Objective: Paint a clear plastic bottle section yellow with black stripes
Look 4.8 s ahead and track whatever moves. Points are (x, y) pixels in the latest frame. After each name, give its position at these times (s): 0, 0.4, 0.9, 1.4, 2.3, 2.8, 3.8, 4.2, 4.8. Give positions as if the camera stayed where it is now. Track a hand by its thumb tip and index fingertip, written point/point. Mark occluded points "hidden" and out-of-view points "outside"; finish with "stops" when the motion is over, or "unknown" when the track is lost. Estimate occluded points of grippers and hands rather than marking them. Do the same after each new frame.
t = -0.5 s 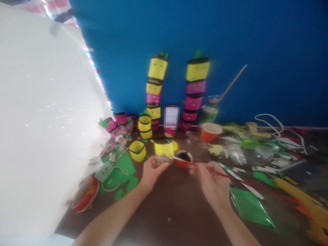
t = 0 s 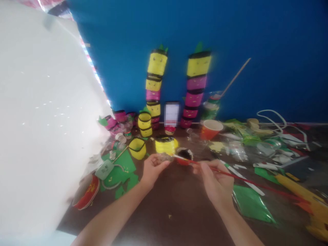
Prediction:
long red paintbrush: (223, 174) (222, 175) (227, 176) (224, 176) (228, 177) stops

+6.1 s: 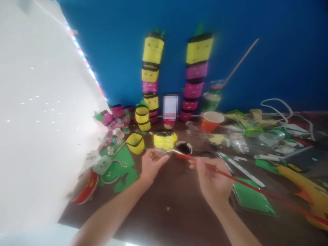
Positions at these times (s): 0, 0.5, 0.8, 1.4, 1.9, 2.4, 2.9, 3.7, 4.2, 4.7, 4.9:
yellow-painted clear plastic bottle section with black rim: (163, 142) (163, 143) (163, 143) (163, 143) (163, 143) (163, 142) (163, 143) (157, 142) (159, 145) (158, 146) (157, 145)
long red paintbrush: (223, 174) (224, 175) (225, 175) (223, 169) (226, 172) (222, 175) (229, 174) (239, 170) (232, 165) (230, 159) (223, 149)
left hand: (168, 156)/(159, 153) (167, 155)/(160, 153) (167, 155)/(160, 153) (166, 155)/(159, 154) (166, 155)/(160, 154) (166, 155)/(159, 155) (165, 154)/(159, 156) (161, 152)/(155, 152) (167, 159)/(163, 152) stops
right hand: (197, 160)/(200, 164) (198, 162)/(200, 165) (198, 162)/(201, 165) (200, 157)/(202, 164) (200, 157)/(201, 163) (196, 160)/(196, 164) (202, 157)/(203, 165) (219, 153)/(220, 160) (215, 152)/(213, 154) (207, 146)/(209, 147) (195, 140)/(197, 142)

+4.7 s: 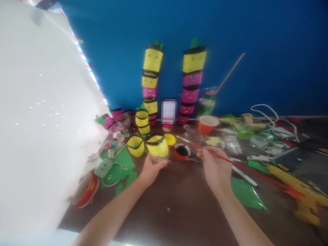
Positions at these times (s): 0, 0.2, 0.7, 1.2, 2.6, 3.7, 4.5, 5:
long red paintbrush: (223, 159) (217, 150) (199, 139) (189, 134) (218, 157) (219, 160) (222, 164) (218, 163)
left hand: (167, 161)/(161, 152) (166, 161)/(161, 150) (163, 156)/(158, 149) (163, 156)/(156, 150) (165, 158)/(164, 152) stops
right hand: (203, 148)/(205, 149) (192, 141)/(194, 144) (178, 138)/(180, 142) (177, 136)/(179, 139) (196, 153)/(196, 156) (197, 151)/(196, 156) (200, 154)/(197, 158) (197, 153)/(195, 157)

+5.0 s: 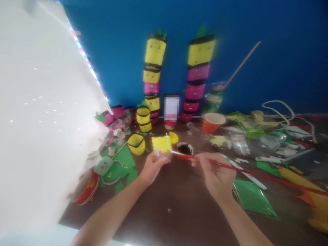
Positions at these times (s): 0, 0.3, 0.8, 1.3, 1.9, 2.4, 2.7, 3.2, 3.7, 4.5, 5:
long red paintbrush: (226, 166) (230, 164) (222, 162) (225, 165) (224, 168) (231, 164) (224, 161) (231, 161) (213, 179) (213, 179) (214, 173)
left hand: (168, 159)/(166, 153) (167, 158)/(163, 151) (167, 157)/(159, 151) (167, 157)/(159, 152) (167, 157)/(161, 150) (166, 157)/(161, 150) (167, 158)/(162, 150) (166, 156)/(159, 150) (166, 156)/(155, 154) stops
right hand: (203, 155)/(200, 158) (207, 155)/(204, 155) (193, 155)/(193, 156) (198, 156)/(197, 158) (196, 158)/(195, 160) (206, 153)/(206, 157) (199, 151)/(197, 156) (207, 151)/(206, 156) (186, 161)/(183, 166) (184, 160)/(184, 166) (186, 160)/(186, 161)

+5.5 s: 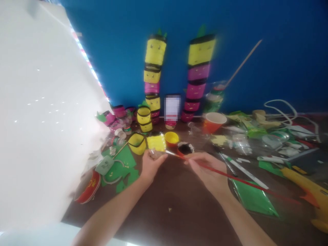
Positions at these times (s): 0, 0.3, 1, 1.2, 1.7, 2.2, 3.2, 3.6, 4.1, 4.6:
long red paintbrush: (217, 172) (215, 173) (220, 166) (213, 171) (216, 174) (226, 177) (233, 174) (224, 175) (223, 172) (220, 174)
right hand: (188, 159)/(188, 160) (186, 160)/(185, 162) (196, 153)/(198, 160) (185, 158)/(186, 163) (189, 158)/(190, 163) (197, 158)/(200, 165) (210, 158)/(210, 162) (196, 160)/(200, 165) (194, 156)/(197, 164) (194, 158)/(197, 164)

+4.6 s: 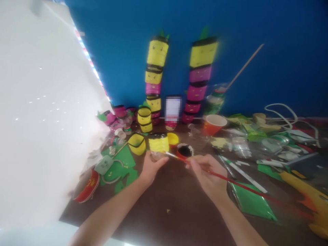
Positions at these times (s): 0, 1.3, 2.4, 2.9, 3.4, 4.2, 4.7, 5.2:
long red paintbrush: (219, 176) (225, 168) (221, 171) (224, 169) (222, 167) (221, 175) stops
right hand: (193, 160)/(196, 166) (199, 154)/(197, 160) (192, 157)/(192, 161) (201, 156)/(198, 161) (205, 157)/(200, 160) (191, 162)/(190, 162) stops

